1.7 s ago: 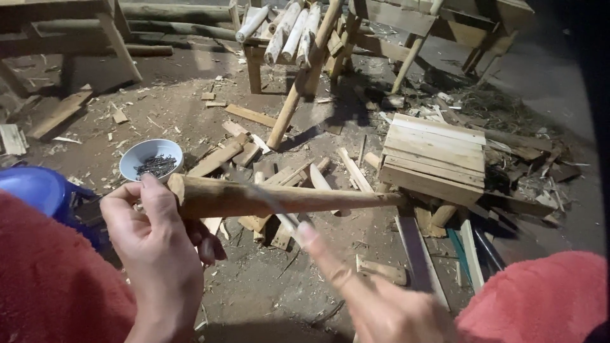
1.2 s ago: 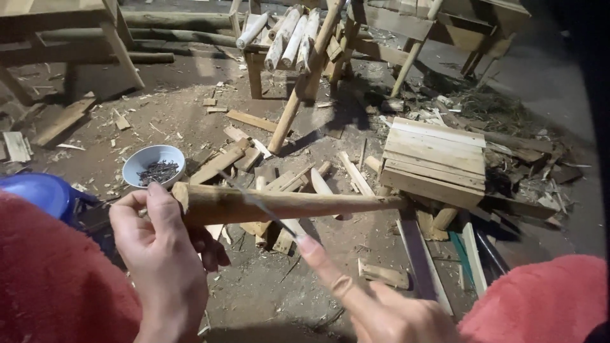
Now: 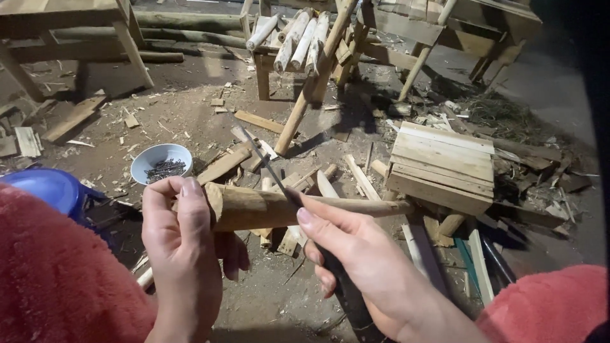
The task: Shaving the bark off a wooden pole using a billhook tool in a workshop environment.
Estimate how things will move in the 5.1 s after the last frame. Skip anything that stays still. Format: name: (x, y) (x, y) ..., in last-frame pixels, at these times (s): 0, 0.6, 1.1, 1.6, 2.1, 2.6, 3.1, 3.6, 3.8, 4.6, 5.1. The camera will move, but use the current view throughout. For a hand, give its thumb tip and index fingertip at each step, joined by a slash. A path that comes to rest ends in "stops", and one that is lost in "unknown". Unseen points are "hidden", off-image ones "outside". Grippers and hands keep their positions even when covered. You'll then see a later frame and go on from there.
long wooden pole: (295, 209) (298, 207) (297, 206) (297, 204) (294, 203) (294, 199) (288, 190) (265, 190) (258, 189) (289, 190) (297, 185)
curved billhook with black handle: (299, 210) (298, 208) (295, 212) (293, 209) (294, 206) (300, 199) (296, 175) (265, 175) (259, 179) (296, 188) (281, 205)
left hand: (186, 186)/(195, 193) (179, 184)/(193, 189) (180, 183)/(198, 188) (177, 180)/(198, 188) (182, 178)/(203, 192) (188, 169)/(226, 186) (207, 177)/(234, 173) (219, 180)/(248, 177) (219, 179)/(246, 179) (217, 174)/(248, 175) (179, 167)/(210, 172)
right hand: (305, 218)/(284, 202) (313, 213)/(282, 201) (306, 220)/(282, 203) (302, 218)/(280, 205) (301, 217)/(286, 198) (308, 214)/(292, 191) (327, 181)/(281, 172) (290, 184)/(248, 175) (282, 193)/(240, 175) (290, 216)/(271, 183) (300, 252)/(301, 248)

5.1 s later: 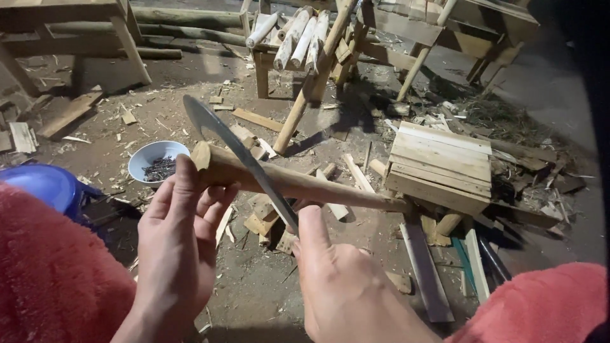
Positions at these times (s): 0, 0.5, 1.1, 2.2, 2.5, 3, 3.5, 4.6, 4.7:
curved billhook with black handle: (280, 205) (307, 213) (330, 211) (339, 216) (327, 219) (341, 220) (345, 212) (326, 214) (343, 215)
left hand: (179, 166)/(209, 171) (194, 176)/(207, 166) (214, 183)/(220, 170) (213, 183)/(219, 164) (209, 180)/(216, 165) (206, 187)/(209, 167) (204, 182)/(206, 159) (210, 184)/(204, 158) (210, 184)/(206, 157)
right hand: (298, 252)/(300, 248) (332, 253)/(331, 235) (352, 258)/(349, 246) (365, 265)/(365, 244) (356, 270)/(357, 245) (363, 269)/(363, 251) (369, 259)/(368, 246) (354, 264)/(355, 246) (362, 261)/(364, 238)

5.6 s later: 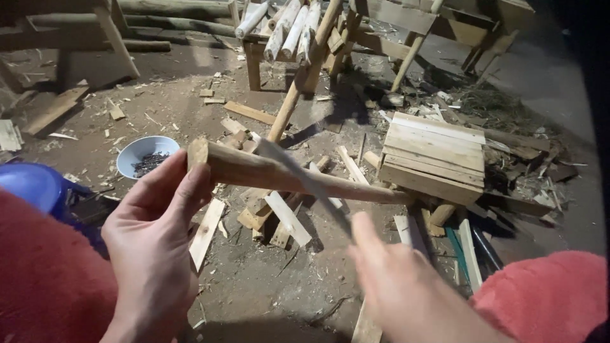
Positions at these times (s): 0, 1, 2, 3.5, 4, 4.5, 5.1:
curved billhook with black handle: (337, 215) (356, 215) (354, 212) (320, 209) (316, 209) (307, 215) (340, 216)
left hand: (197, 175)/(190, 151) (190, 177)/(181, 152) (197, 182)/(188, 156) (195, 185)/(164, 186) (196, 186)/(160, 193) (199, 187)/(159, 197) (197, 181)/(189, 163)
right hand: (357, 257)/(358, 240) (367, 255)/(373, 250) (375, 250)/(375, 246) (345, 259)/(348, 246) (346, 260)/(348, 239) (340, 262)/(344, 258) (356, 270)/(353, 244)

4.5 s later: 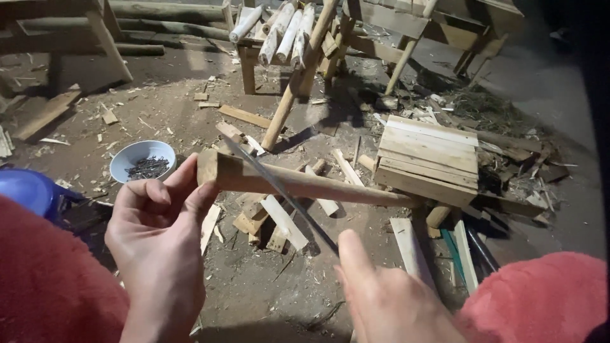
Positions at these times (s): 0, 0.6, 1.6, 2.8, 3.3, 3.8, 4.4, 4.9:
curved billhook with black handle: (311, 221) (344, 222) (300, 230) (317, 221) (304, 224) (316, 217) (325, 220) (341, 215)
left hand: (206, 192)/(167, 202) (204, 187)/(196, 168) (209, 188)/(204, 163) (210, 190)/(183, 187) (206, 188)/(179, 192) stops
right hand: (344, 269)/(348, 264) (360, 276)/(356, 250) (338, 275)/(340, 262) (346, 273)/(349, 254) (337, 261)/(335, 250) (344, 266)/(346, 246) (351, 268)/(350, 260) (368, 269)/(366, 251)

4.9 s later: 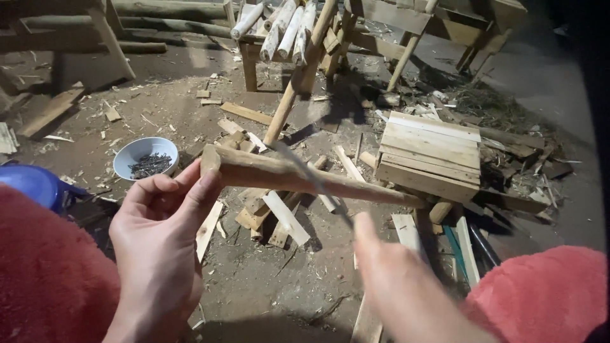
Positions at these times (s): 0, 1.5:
curved billhook with black handle: (339, 208) (332, 182)
left hand: (201, 181)/(179, 187) (223, 190)/(200, 177)
right hand: (366, 260)/(365, 243) (336, 188)/(322, 172)

